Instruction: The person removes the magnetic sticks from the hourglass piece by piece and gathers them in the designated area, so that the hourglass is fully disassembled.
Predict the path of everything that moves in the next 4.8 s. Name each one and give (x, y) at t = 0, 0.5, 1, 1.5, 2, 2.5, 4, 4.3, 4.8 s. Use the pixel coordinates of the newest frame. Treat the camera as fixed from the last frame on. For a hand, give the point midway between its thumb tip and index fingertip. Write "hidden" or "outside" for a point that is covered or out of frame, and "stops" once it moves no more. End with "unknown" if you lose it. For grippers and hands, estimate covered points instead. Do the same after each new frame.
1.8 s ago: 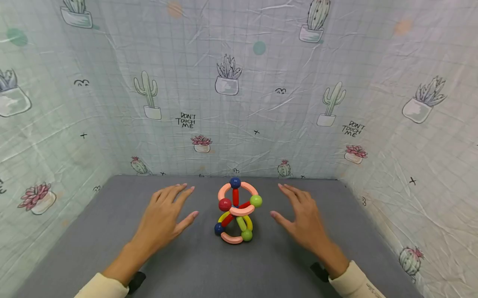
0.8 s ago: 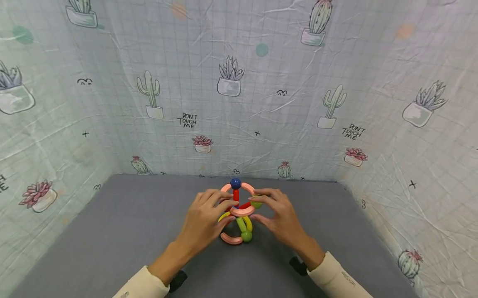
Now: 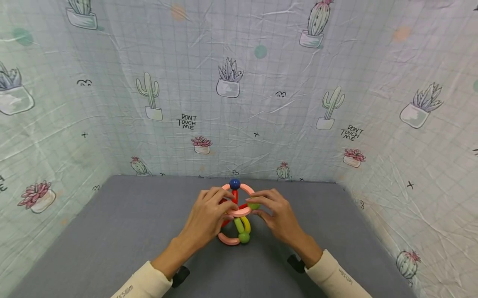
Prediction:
pink curved magnetic stick: (239, 214) (236, 213) (233, 212) (232, 211) (232, 212) (227, 212) (215, 205) stops
red stick with green ball: (251, 205) (249, 207) (248, 209) (246, 209) (244, 208) (243, 208) stops
left hand: (234, 216) (230, 214) (227, 211) (225, 212) (232, 213) (227, 215) (221, 213) stops
right hand: (247, 209) (245, 211) (243, 213) (241, 212) (240, 211) (239, 212) (237, 213) (237, 211) (242, 183)

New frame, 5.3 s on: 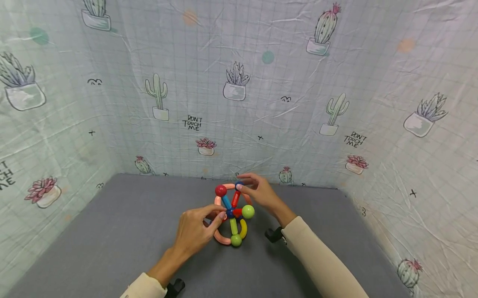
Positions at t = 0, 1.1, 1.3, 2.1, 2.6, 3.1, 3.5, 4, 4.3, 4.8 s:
pink curved magnetic stick: (219, 206) (220, 210) (220, 210) (213, 211) (204, 213) (163, 218) (125, 225) (111, 235) stops
left hand: (224, 215) (220, 210) (215, 206) (213, 202) (206, 203) (167, 209) (132, 218) (119, 228) (118, 228) (141, 212)

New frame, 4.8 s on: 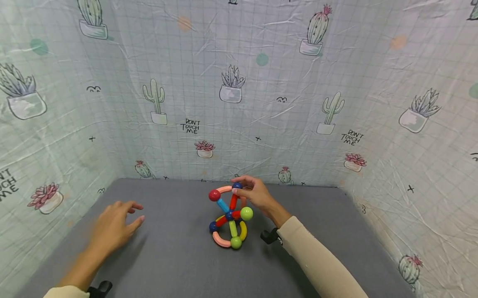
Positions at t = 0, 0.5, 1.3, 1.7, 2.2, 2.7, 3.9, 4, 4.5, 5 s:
red magnetic ball: (214, 195) (214, 195) (212, 198) (208, 200) (210, 201) (209, 203) (172, 187) (168, 186) (165, 191) (159, 194)
left hand: (142, 215) (202, 199) (215, 197) (217, 199) (216, 204) (214, 205) (172, 187) (168, 186) (163, 193) (157, 196)

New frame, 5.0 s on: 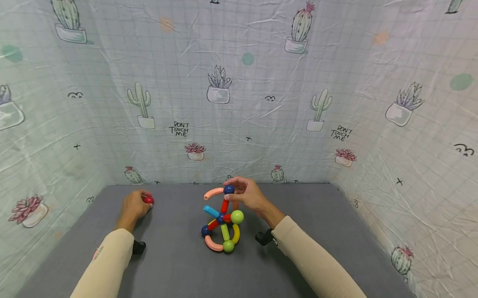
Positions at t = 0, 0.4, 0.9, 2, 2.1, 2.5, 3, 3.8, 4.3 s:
pink curved magnetic stick: (213, 192) (213, 192) (213, 192) (213, 192) (213, 192) (214, 191) (210, 190) (168, 211) (136, 237)
left hand: (148, 202) (153, 195) (190, 199) (213, 205) (211, 202) (215, 193) (213, 190) (170, 211) (141, 237)

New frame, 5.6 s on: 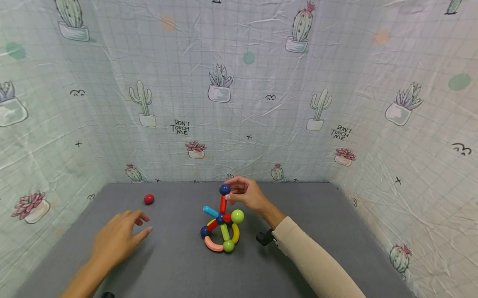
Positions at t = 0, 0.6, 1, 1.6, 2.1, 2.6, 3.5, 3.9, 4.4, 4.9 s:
pink curved magnetic stick: (232, 202) hidden hidden (230, 202) (225, 205) (226, 205) (213, 203) (209, 195) (204, 191) (178, 195)
left hand: (148, 227) (201, 199) (218, 192) (216, 192) (217, 192) (221, 194) (216, 194) (212, 191) (208, 186) (180, 190)

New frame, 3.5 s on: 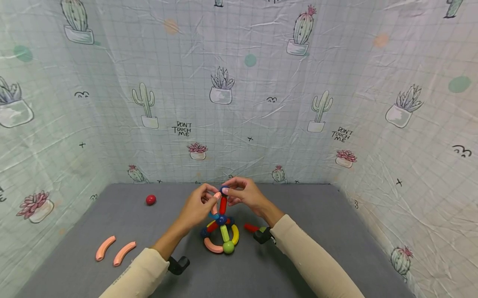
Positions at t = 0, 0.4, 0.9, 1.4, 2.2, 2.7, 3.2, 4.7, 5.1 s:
pink curved magnetic stick: (214, 204) (211, 196) (206, 191) (180, 195) (122, 242) (113, 254) stops
left hand: (218, 194) (214, 192) (210, 187) (182, 191) (126, 237) (116, 251) (121, 238) (220, 196) (219, 196)
right hand: (221, 189) (221, 189) (221, 190) (222, 190) (222, 192) (222, 195) (221, 196) (219, 199) (219, 202)

